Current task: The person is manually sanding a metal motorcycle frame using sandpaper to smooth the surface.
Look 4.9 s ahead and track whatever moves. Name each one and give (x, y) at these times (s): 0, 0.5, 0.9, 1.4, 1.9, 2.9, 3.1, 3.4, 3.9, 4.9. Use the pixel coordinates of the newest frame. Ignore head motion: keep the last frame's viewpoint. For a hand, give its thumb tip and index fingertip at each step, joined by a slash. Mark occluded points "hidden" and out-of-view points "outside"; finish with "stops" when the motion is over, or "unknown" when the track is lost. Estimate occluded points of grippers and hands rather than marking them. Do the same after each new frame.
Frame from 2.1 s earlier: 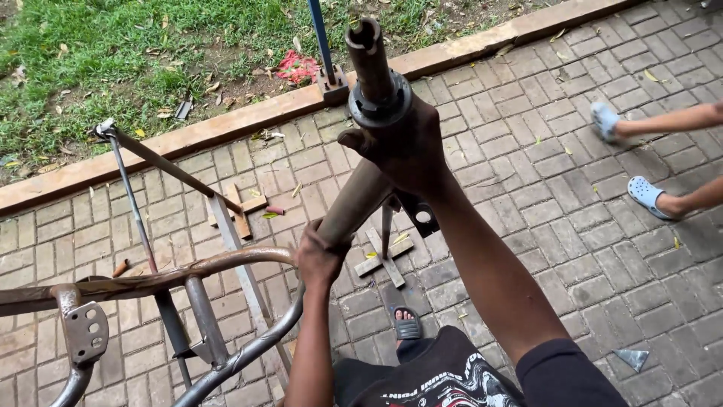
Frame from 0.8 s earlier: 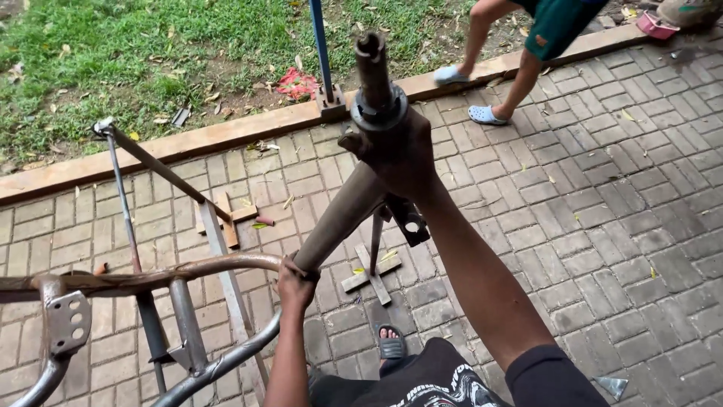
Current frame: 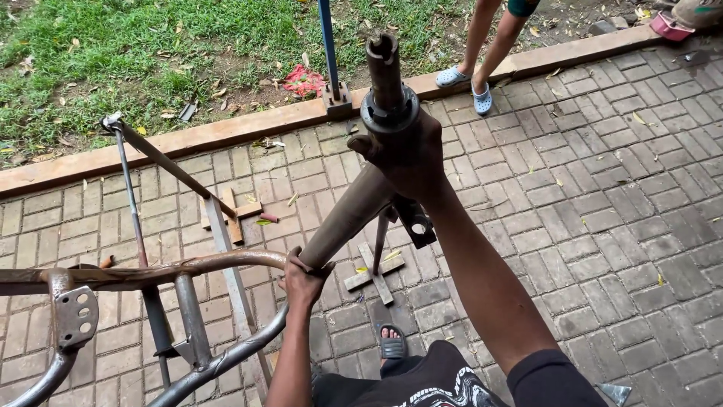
brown sandpaper piece: (308, 267) (337, 240) (370, 183) (359, 210) (356, 212) (360, 207) (359, 205) (358, 219) (359, 200) (370, 194)
left hand: (331, 266)/(300, 249) (381, 249)/(332, 200) (393, 205)/(377, 181) (371, 222)/(340, 164) (381, 216)/(349, 188) (391, 220)/(330, 163) (395, 221)/(328, 165) (396, 235)/(321, 179) (397, 215)/(328, 166) (400, 206)/(363, 172)

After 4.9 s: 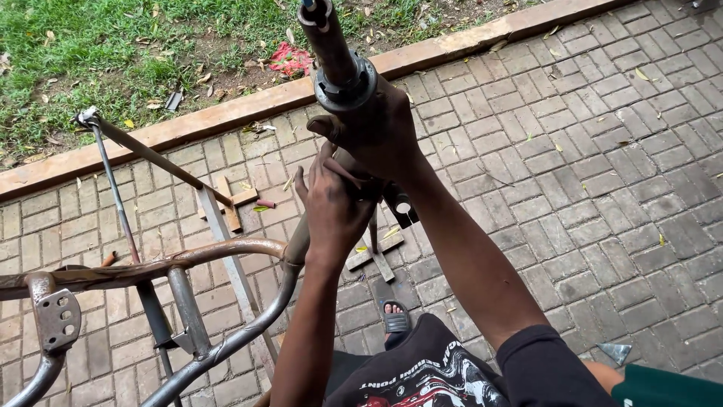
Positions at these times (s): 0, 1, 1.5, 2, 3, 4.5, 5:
brown sandpaper piece: (348, 175) (338, 189) (335, 200) (349, 169) (314, 226) (300, 255) (305, 245)
left hand: (380, 186)/(339, 153) (366, 189)/(331, 162) (348, 194)/(324, 166) (370, 179)/(336, 139) (341, 226)/(317, 222) (321, 247)/(287, 240) (328, 240)/(292, 229)
right hand: (313, 125)/(336, 93) (314, 127)/(330, 86) (317, 127)/(337, 86) (316, 123)/(339, 100) (330, 117)/(347, 108) (316, 127)/(338, 105) (318, 127)/(335, 94)

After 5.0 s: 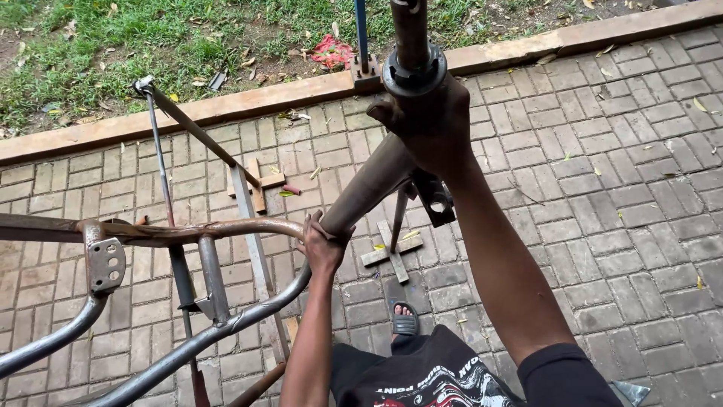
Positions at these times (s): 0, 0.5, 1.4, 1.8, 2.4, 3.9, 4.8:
brown sandpaper piece: (331, 232) (353, 210) (357, 206) (352, 203) (353, 203) (327, 236) (327, 237)
left hand: (354, 229)/(320, 214) (375, 203)/(343, 184) (374, 202)/(353, 184) (375, 202)/(350, 184) (373, 207)/(352, 193) (344, 235)/(321, 216) (349, 231)/(327, 218)
right hand: (371, 112)/(391, 82) (371, 109)/(390, 75) (374, 107)/(399, 67) (370, 104)/(396, 67) (372, 102)/(400, 90) (360, 109)/(401, 89) (370, 119)/(409, 115)

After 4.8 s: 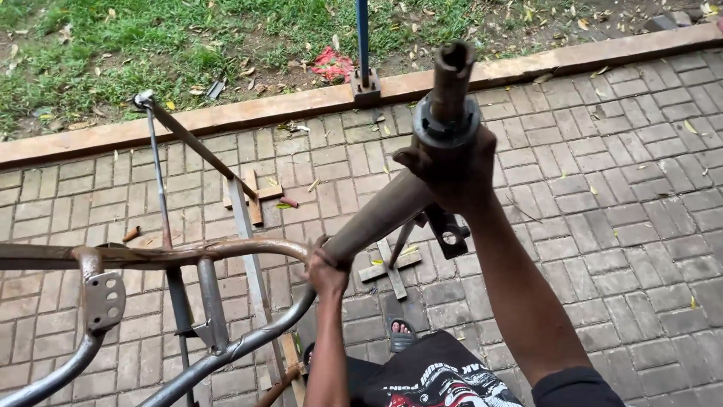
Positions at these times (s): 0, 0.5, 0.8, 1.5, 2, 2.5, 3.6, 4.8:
brown sandpaper piece: (330, 259) (348, 247) (346, 250) (352, 240) (349, 238) (347, 237) (403, 205) (326, 252)
left hand: (352, 254)/(330, 240) (369, 243)/(347, 226) (350, 235)/(337, 217) (388, 259)/(344, 204) (320, 230)/(335, 234) (342, 225)/(351, 212) (388, 200)/(396, 183) (318, 249)/(321, 224)
right hand: (388, 156)/(427, 152) (394, 162)/(434, 154) (407, 153)/(428, 144) (410, 146)/(460, 116) (411, 141)/(458, 112) (419, 140)/(442, 132) unknown

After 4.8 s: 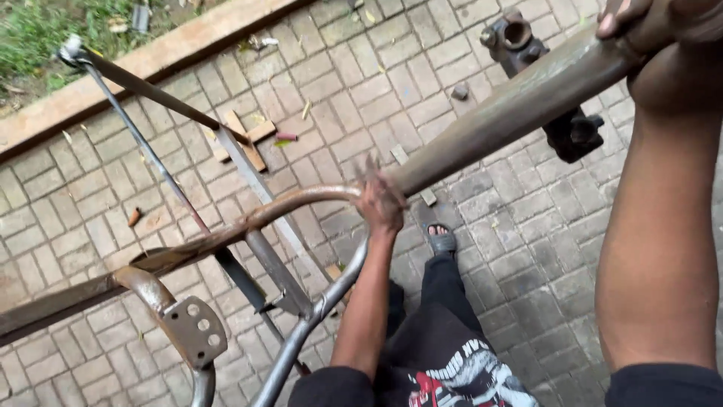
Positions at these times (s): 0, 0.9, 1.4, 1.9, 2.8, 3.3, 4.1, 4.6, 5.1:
brown sandpaper piece: (391, 190) (543, 94) (433, 166) (422, 166) (405, 182) (480, 135) (436, 164) (404, 189) (394, 193)
left hand: (382, 190)/(374, 159) (574, 121)/(522, 30) (460, 176)/(435, 120) (455, 171)/(441, 173) (428, 185)/(392, 150) (504, 132)/(459, 69) (458, 155)/(423, 118) (427, 177)/(380, 151) (416, 183)/(370, 159)

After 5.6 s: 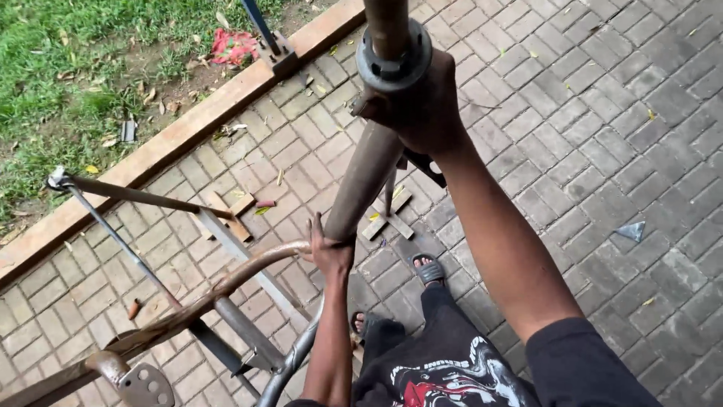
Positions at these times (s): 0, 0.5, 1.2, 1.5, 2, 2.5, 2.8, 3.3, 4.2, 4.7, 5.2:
brown sandpaper piece: (338, 241) (342, 228) (334, 245) (363, 197) (337, 241) (353, 211) (351, 219) (376, 172) (376, 154) (378, 148) (352, 198)
left hand: (355, 228)/(316, 213) (359, 215)/(327, 196) (353, 233)/(318, 225) (383, 189)/(344, 159) (356, 235)/(344, 239) (380, 211)/(324, 171) (372, 222)/(363, 219) (426, 202)/(374, 157) (402, 157)/(391, 149) (373, 138)/(321, 116) (357, 191)/(324, 200)
right hand: (361, 109)/(381, 95) (362, 111)/(384, 103) (362, 113)/(373, 98) (358, 102)/(384, 97) (349, 105)/(370, 99) (349, 104)/(375, 92) (358, 105)/(382, 96) (350, 99)/(393, 82) (364, 108)/(370, 53) (364, 108)/(372, 61) (365, 109)/(373, 51)

